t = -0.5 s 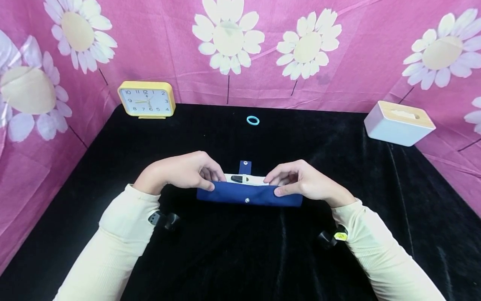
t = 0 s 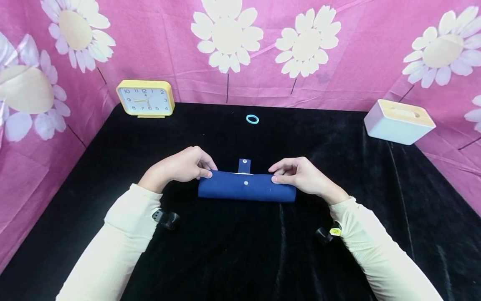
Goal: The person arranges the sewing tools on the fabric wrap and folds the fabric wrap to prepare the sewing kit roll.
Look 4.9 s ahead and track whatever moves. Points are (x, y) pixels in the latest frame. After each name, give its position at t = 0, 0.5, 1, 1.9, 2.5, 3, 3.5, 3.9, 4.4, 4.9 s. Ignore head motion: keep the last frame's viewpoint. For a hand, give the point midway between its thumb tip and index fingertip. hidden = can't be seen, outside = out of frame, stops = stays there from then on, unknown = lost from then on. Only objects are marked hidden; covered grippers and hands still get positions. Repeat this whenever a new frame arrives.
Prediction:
right hand: (277, 177) (275, 177) (253, 160) (250, 177) (251, 188) (249, 188) (244, 183) stops

